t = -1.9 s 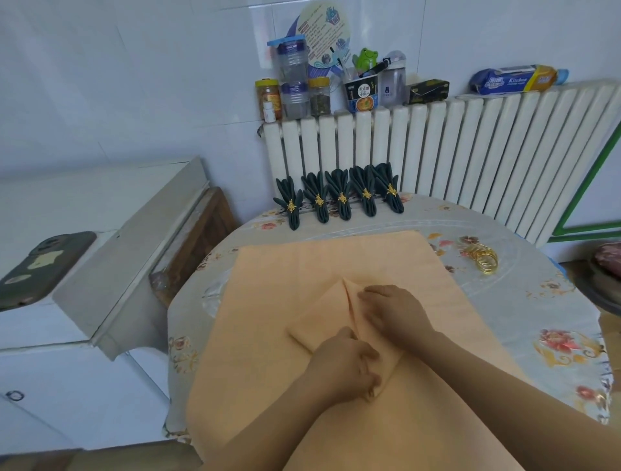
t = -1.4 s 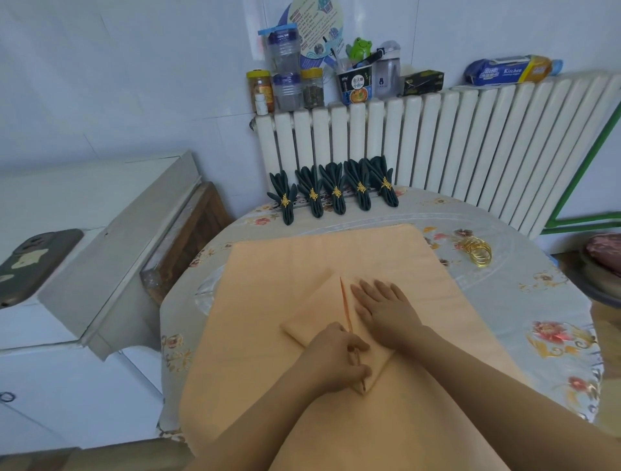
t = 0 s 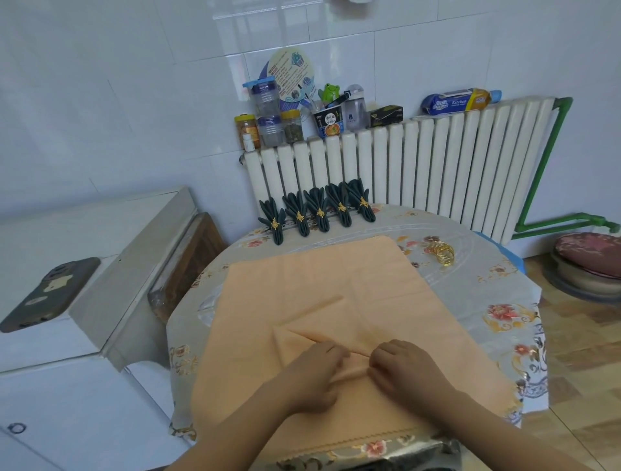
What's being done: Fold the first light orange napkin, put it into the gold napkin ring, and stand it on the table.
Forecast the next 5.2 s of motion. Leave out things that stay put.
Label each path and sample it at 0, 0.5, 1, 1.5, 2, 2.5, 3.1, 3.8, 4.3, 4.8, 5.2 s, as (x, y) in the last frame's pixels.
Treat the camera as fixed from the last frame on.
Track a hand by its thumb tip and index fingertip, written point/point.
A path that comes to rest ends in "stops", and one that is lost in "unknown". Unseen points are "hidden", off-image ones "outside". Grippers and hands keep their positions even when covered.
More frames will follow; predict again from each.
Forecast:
light orange napkin: (328, 342) (325, 340) (328, 341) (328, 346) (336, 348) (337, 351) (339, 353) (336, 357) (334, 360) (334, 347) (320, 346)
left hand: (334, 382)/(347, 356) (306, 335)/(301, 342) (303, 342)/(291, 332) (348, 323)/(370, 317) (356, 317)/(361, 318) (335, 337)/(339, 335) (335, 350)/(333, 346) (337, 355)/(341, 329) (337, 349)/(329, 341) (317, 336)/(317, 334) (309, 358)/(293, 345)
right hand: (372, 371)/(379, 375) (364, 355)/(364, 350) (366, 361)/(367, 361) (367, 358)/(367, 362) (368, 361)/(367, 361) (367, 360)/(367, 344) (367, 372)/(371, 374) (358, 355)/(366, 334) (358, 348)/(364, 342) (356, 348)/(357, 339) (356, 356)/(358, 348)

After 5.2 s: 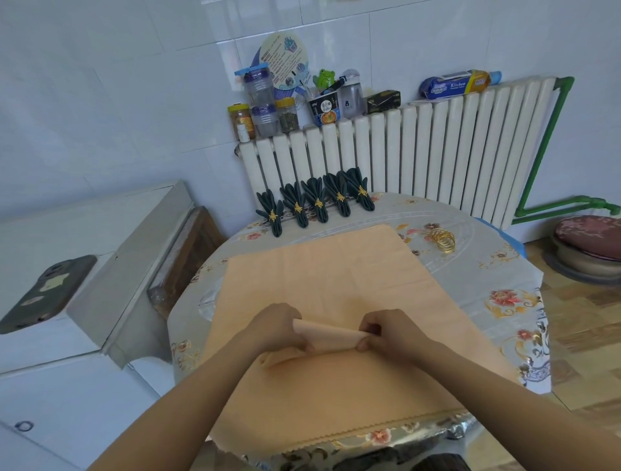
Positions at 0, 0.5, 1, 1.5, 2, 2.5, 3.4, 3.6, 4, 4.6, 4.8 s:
light orange napkin: (322, 337) (323, 337) (333, 342) (334, 344) (337, 326) (341, 297) (376, 247) (377, 247) (362, 262) (352, 312) (350, 316)
gold napkin ring: hidden hidden hidden hidden hidden hidden (444, 243) (445, 243) (437, 252) (379, 311) (371, 314)
left hand: (311, 349)/(295, 336) (314, 348)/(303, 306) (331, 354)/(339, 314) (328, 339)/(337, 319) (323, 323)/(330, 324) (343, 295)/(343, 287) (377, 239)/(378, 240) (378, 239)/(379, 239) (363, 261)/(364, 258) (358, 307)/(359, 299) (361, 315)/(361, 310)
right hand: (359, 346)/(360, 338) (353, 329)/(356, 324) (357, 345)/(354, 347) (359, 355)/(355, 349) (358, 333)/(366, 341) (376, 295)/(371, 291) (435, 243)/(458, 238) (437, 244)/(457, 240) (428, 258)/(438, 247) (374, 329)/(373, 299) (364, 332)/(366, 303)

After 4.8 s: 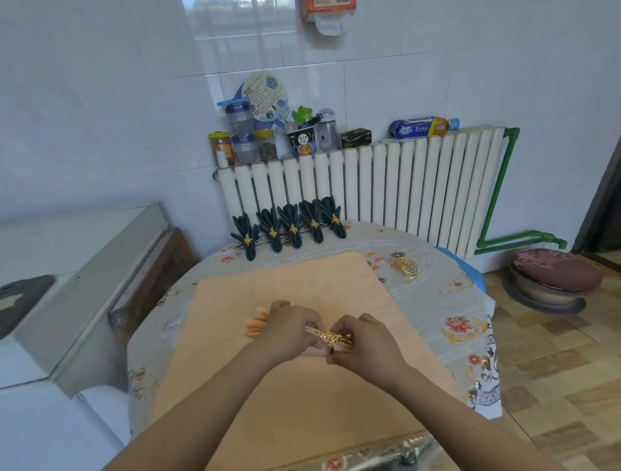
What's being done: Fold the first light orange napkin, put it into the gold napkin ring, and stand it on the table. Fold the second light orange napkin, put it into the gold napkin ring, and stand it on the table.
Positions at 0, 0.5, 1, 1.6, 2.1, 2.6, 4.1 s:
light orange napkin: (312, 342) (313, 370) (314, 368) (313, 288) (346, 241) (360, 229) (356, 226)
gold napkin ring: (333, 340) (316, 369) (318, 373) (315, 295) (348, 245) (361, 231) (358, 229)
left hand: (324, 341)/(324, 336) (306, 353)/(322, 343) (305, 354)/(307, 362) (301, 284)/(301, 289) (339, 238)/(339, 239) (352, 226)/(352, 227) (303, 384)/(305, 379)
right hand: (325, 358)/(329, 329) (307, 364)/(327, 362) (312, 351)/(320, 361) (320, 285)/(320, 289) (355, 230)/(352, 235) (364, 221)/(363, 225) (330, 380)/(325, 379)

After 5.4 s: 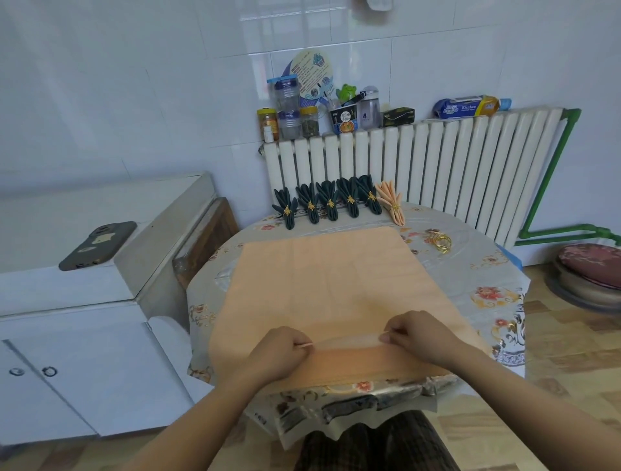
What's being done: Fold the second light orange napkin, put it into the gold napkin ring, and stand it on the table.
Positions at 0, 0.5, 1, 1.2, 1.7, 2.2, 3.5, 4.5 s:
light orange napkin: (335, 296) (336, 320) (334, 330) (332, 335) (335, 344) (336, 345) (357, 310) (362, 304)
left hand: (313, 342)/(315, 355) (290, 315)/(284, 329) (280, 268)/(277, 274) (278, 259)/(278, 263) (273, 258)/(278, 260) (273, 256)/(278, 259) (278, 272)/(280, 266) (296, 305)/(294, 286)
right hand: (378, 333)/(385, 344) (386, 299)/(398, 305) (363, 251)/(365, 255) (359, 246)/(360, 249) (354, 244)/(357, 247) (355, 243)/(356, 247) (308, 256)/(301, 250) (333, 313)/(329, 305)

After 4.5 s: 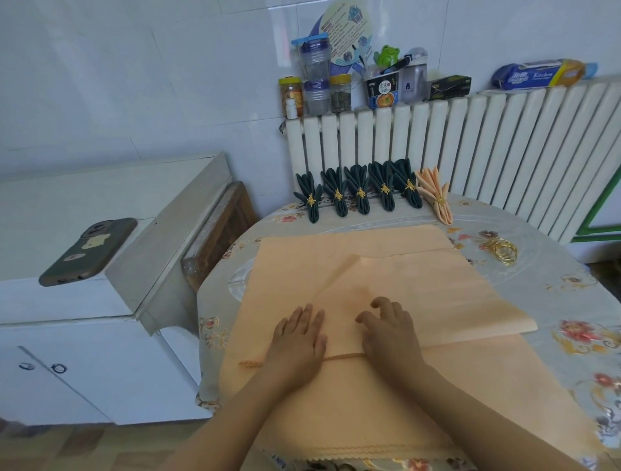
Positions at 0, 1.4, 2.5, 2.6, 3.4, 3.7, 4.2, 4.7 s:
light orange napkin: (388, 304) (377, 303) (377, 313) (376, 312) (375, 314) (371, 311) (372, 309) (380, 304)
left hand: (323, 331)/(321, 305) (362, 284)/(359, 262) (368, 280)/(363, 261) (371, 283)/(368, 264) (366, 305)/(360, 302) (328, 357)/(322, 351) (330, 297)/(334, 301) (350, 275)/(352, 257)
right hand: (369, 345)/(364, 334) (434, 257)/(421, 243) (381, 318)/(376, 320) (380, 323)/(376, 327) (372, 350)/(380, 357) (374, 368)/(382, 359) (362, 333)/(369, 333) (375, 320)/(385, 328)

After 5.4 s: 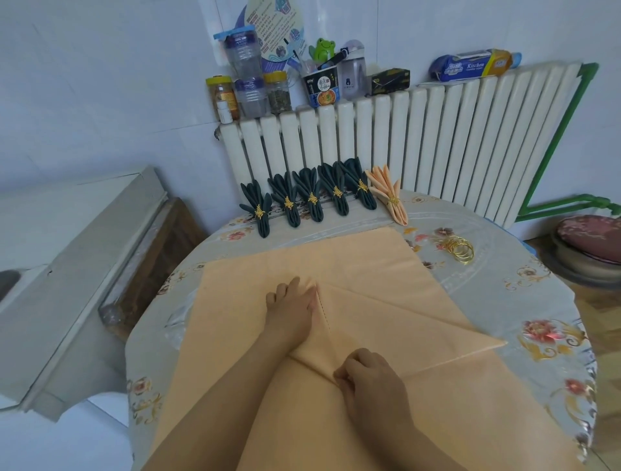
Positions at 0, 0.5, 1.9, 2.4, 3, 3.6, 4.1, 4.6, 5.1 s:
light orange napkin: (342, 332) (344, 333) (332, 336) (326, 336) (324, 336) (328, 379) (335, 382) (336, 378) (341, 377)
left hand: (309, 296)/(315, 280) (348, 366)/(354, 361) (349, 381)/(342, 363) (351, 382)/(351, 346) (324, 363)/(338, 358) (371, 424)/(364, 379) (339, 435)/(342, 426) (321, 376)/(302, 399) (338, 358)/(326, 346)
right hand: (336, 385)/(339, 385) (373, 391)/(361, 386) (333, 299)/(326, 295) (337, 299)/(333, 289) (335, 367)/(344, 371) (406, 413)/(403, 408) (392, 410)/(399, 409) (394, 395)/(389, 394) (388, 384)/(381, 383)

